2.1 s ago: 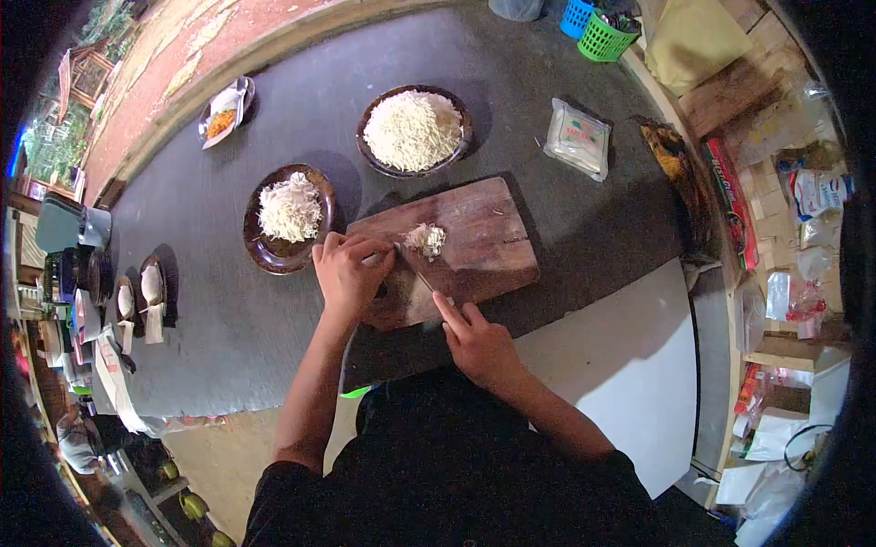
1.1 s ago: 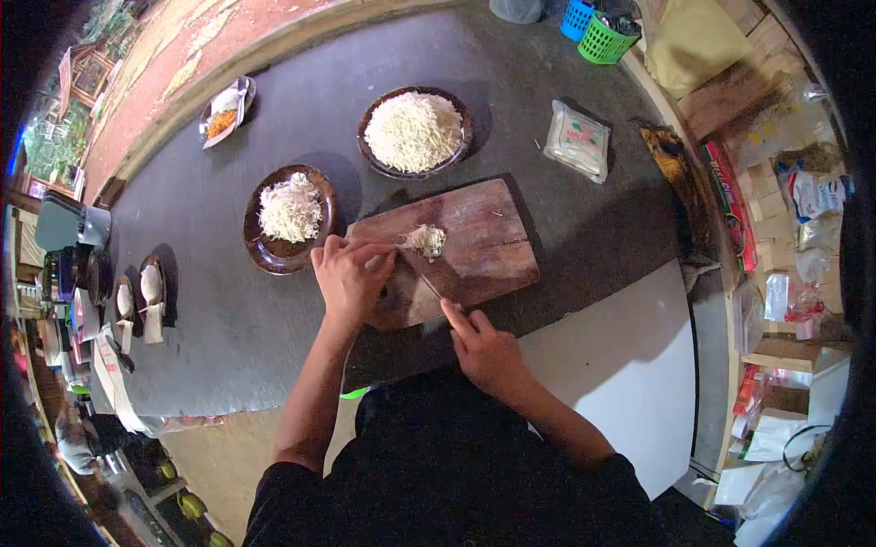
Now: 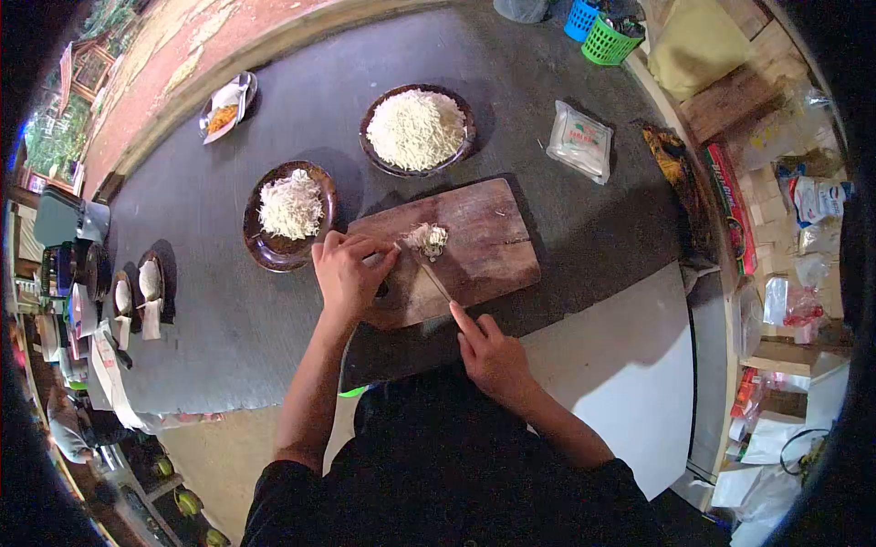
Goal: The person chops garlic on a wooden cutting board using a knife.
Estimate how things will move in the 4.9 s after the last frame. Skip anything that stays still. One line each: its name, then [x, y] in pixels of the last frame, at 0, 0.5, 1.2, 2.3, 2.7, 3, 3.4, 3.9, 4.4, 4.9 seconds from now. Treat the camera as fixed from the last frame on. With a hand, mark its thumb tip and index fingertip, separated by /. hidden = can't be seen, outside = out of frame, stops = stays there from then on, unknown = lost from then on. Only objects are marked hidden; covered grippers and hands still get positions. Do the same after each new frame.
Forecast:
right hand: [460, 336]/[453, 299] [448, 332]/[439, 292] [452, 337]/[442, 298] [447, 332]/[436, 292] [460, 335]/[452, 297] [450, 337]/[440, 297] [459, 340]/[451, 302] [451, 336]/[442, 298] [457, 340]/[450, 303] [450, 332]/[442, 293]

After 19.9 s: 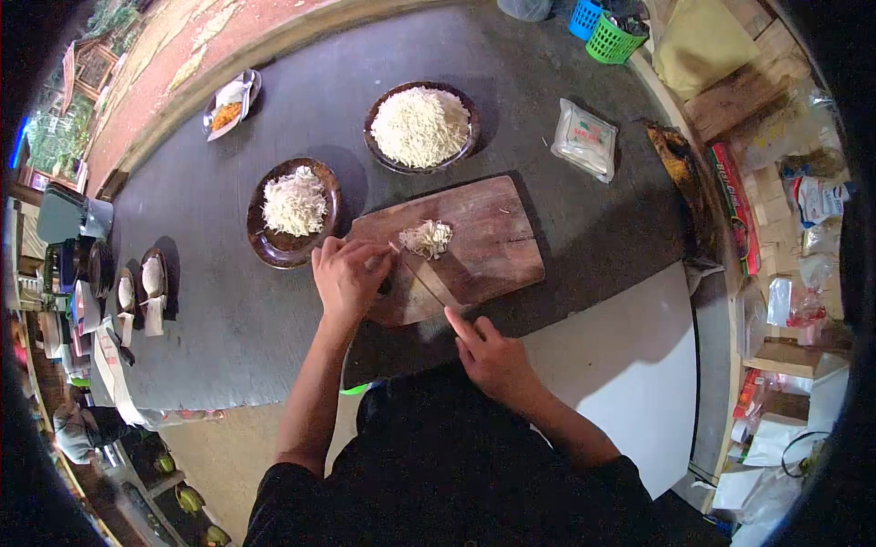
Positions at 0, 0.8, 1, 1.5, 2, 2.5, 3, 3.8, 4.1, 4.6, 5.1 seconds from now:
right hand: [460, 342]/[451, 303] [465, 335]/[458, 296] [455, 337]/[445, 299] [457, 341]/[448, 299] [449, 330]/[437, 292] [467, 342]/[457, 304] [447, 330]/[438, 290] [448, 335]/[439, 293] stops

